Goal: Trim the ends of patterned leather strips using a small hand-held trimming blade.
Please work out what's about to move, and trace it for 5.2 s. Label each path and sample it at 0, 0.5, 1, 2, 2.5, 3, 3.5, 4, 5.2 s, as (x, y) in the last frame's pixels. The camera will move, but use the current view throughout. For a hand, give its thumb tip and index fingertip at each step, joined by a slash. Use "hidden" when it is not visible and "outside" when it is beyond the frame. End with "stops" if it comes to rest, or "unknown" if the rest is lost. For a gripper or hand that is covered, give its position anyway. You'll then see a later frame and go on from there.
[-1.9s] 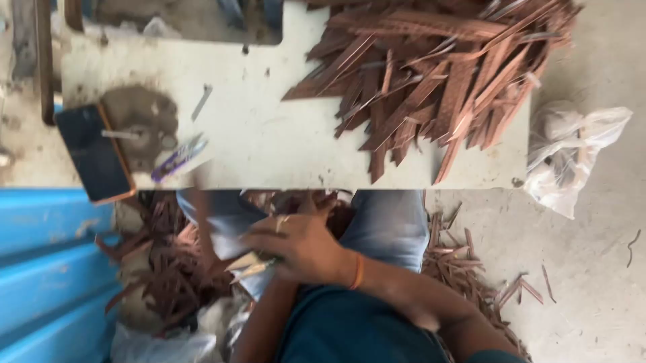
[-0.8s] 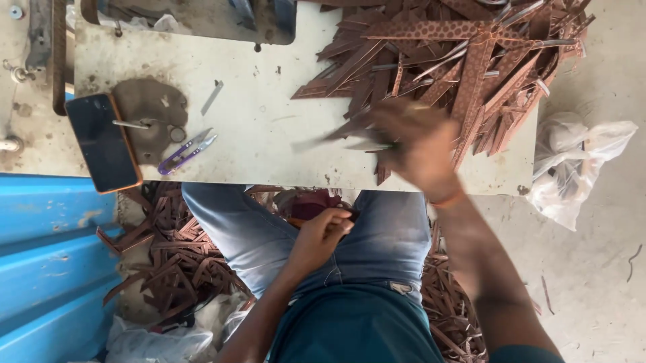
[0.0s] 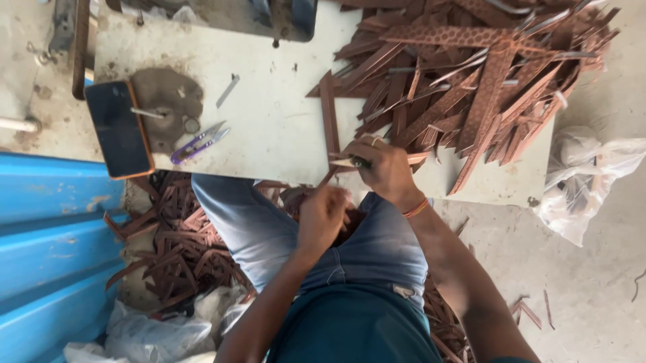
green-handled thread snips: (353, 162) (396, 164) (381, 172) (368, 176) (357, 170) (351, 170) (358, 170) (349, 169) (354, 169)
left hand: (350, 198)/(351, 199) (343, 168)/(342, 156) (346, 166)/(339, 159) (340, 175)/(333, 168) (337, 167)/(339, 169) (339, 170)/(341, 171) (336, 169)/(338, 170) (338, 171)/(338, 170) (330, 172)/(332, 171)
right hand: (356, 159)/(350, 151) (376, 150)/(379, 139) (365, 166)/(368, 161) (368, 178)/(368, 166) (364, 172)/(362, 165) (363, 171)/(355, 163) (363, 171)/(361, 164) (361, 169)/(354, 165) (362, 170)/(360, 164)

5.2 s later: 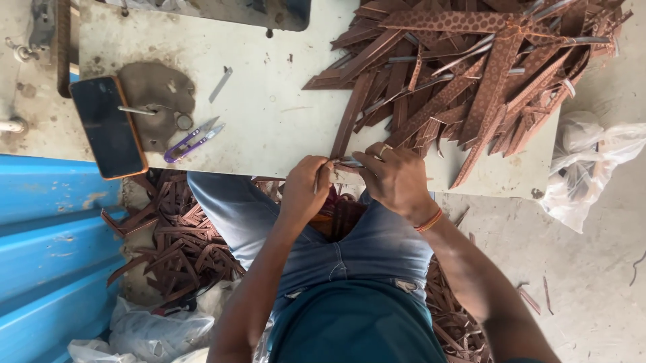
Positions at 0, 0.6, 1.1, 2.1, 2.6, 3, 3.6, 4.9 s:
green-handled thread snips: (352, 163) (349, 161) (344, 161) (362, 158) (350, 162) (365, 163) (366, 168) (288, 231)
brown V-shaped leather strip: (336, 158) (335, 157) (333, 158) (335, 159) (334, 160) (334, 160) (341, 158) (293, 189)
left hand: (327, 166)/(329, 165) (328, 167)/(329, 165) (329, 166)/(329, 165) (333, 162)/(328, 165) (331, 165)/(328, 165) (330, 165)/(330, 169) (328, 165)/(325, 168) (319, 208)/(318, 203)
right hand: (360, 164)/(358, 158) (356, 164)/(356, 160) (351, 162)/(352, 160) (354, 163)/(357, 147) (347, 167)/(351, 159) (355, 166)/(360, 155) (356, 168)/(364, 154) (310, 238)/(293, 217)

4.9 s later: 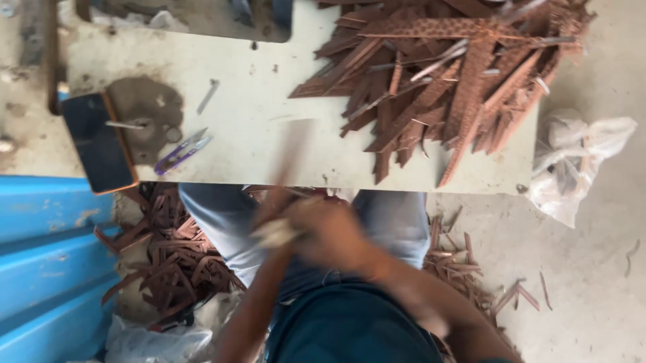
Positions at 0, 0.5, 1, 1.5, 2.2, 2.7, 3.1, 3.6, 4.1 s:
green-handled thread snips: (277, 233) (488, 65) (347, 182) (356, 154) (342, 170) (347, 168) (332, 163) stops
brown V-shaped leather strip: (482, 32) (473, 32) (321, 155) (319, 150) (318, 153) stops
left hand: (311, 212)/(310, 207) (331, 201)/(328, 204) (328, 202)/(332, 207) (330, 165)/(320, 153) (319, 158)/(318, 157) (316, 159)/(314, 156) (316, 159)/(314, 156) (316, 160)/(316, 158) (315, 161)/(311, 160)
right hand: (299, 239)/(280, 219) (480, 69)/(496, 61) (347, 173)/(345, 165) (347, 154)/(356, 151) (338, 166)/(341, 155) stops

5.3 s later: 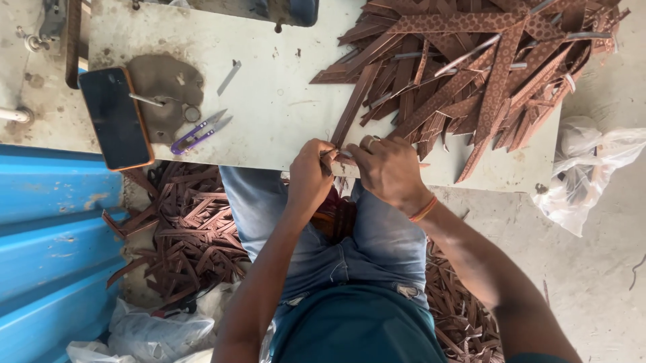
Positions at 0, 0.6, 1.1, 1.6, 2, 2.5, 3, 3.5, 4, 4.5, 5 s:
green-handled thread snips: (345, 154) (347, 154) (348, 154) (368, 151) (362, 159) (361, 161) (360, 157) (351, 158) (352, 158) (362, 161) (376, 158)
brown V-shaped leather strip: (334, 149) (336, 149) (335, 147) (335, 148) (343, 151) (346, 148) (340, 151) (342, 151) (343, 152) (352, 151) (353, 154)
left hand: (332, 151)/(329, 152) (333, 151)/(330, 152) (331, 151)/(330, 150) (327, 152)/(327, 149) (329, 157)/(330, 154) (345, 158)/(340, 144) (337, 155)/(332, 152) (340, 153)/(335, 153) (341, 154)/(335, 156) (341, 163)/(336, 163) (318, 202)/(310, 207)

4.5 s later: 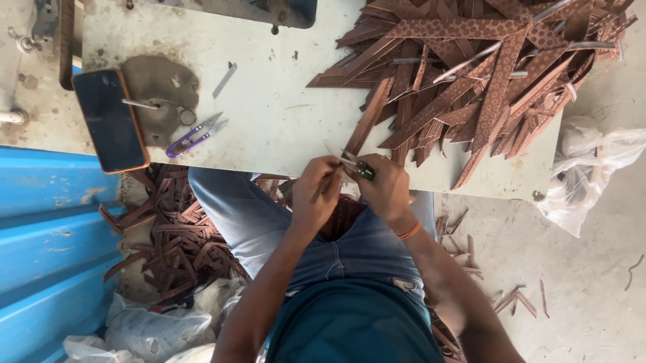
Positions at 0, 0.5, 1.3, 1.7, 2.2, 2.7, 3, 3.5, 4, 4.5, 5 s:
green-handled thread snips: (358, 167) (372, 166) (525, 65) (357, 187) (366, 166) (347, 158) (348, 171) (376, 159) (378, 159) (382, 161) (380, 155)
brown V-shaped leather strip: (516, 30) (516, 30) (517, 43) (337, 163) (322, 154) (324, 151) (330, 152) (334, 152) (339, 156) (338, 162) (331, 163)
left hand: (337, 169)/(333, 169) (314, 208)/(305, 212) (334, 200)/(331, 194) (287, 161)/(318, 164) (315, 155)/(314, 147) (318, 168)/(321, 147) (335, 169)/(335, 154) (340, 162)/(339, 156) (337, 165)/(340, 157) (344, 165)/(340, 162) (341, 165)/(335, 161)
right hand: (351, 169)/(361, 158) (356, 170)/(362, 159) (515, 68)/(533, 67) (372, 172)/(364, 165) (350, 163)/(354, 153) (335, 154)/(337, 147) (344, 166)/(342, 157) (356, 157)/(357, 150) (358, 161)/(358, 154) stops

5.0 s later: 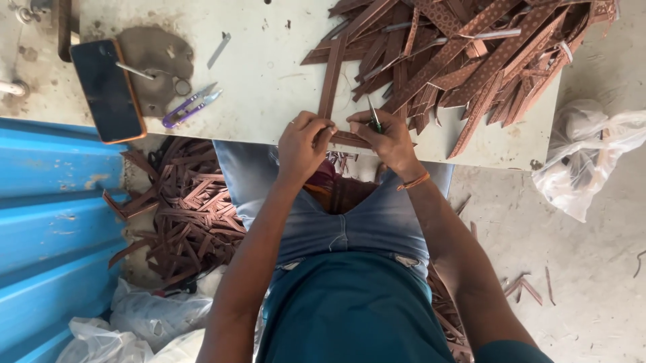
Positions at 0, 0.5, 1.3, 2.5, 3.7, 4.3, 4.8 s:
brown V-shaped leather strip: (325, 123) (324, 122) (324, 121) (324, 118) (332, 119) (334, 112) (339, 106)
left hand: (336, 128)/(330, 125) (333, 127)/(327, 125) (334, 127)/(326, 125) (330, 127)/(329, 122) (336, 128)/(338, 121) (344, 115)/(330, 119) (340, 114)/(338, 109)
right hand: (355, 126)/(352, 121) (351, 123)/(350, 119) (350, 123)/(348, 119) (351, 122)/(351, 118) (357, 124)/(357, 117) (359, 118)/(362, 108) (358, 122)/(362, 107)

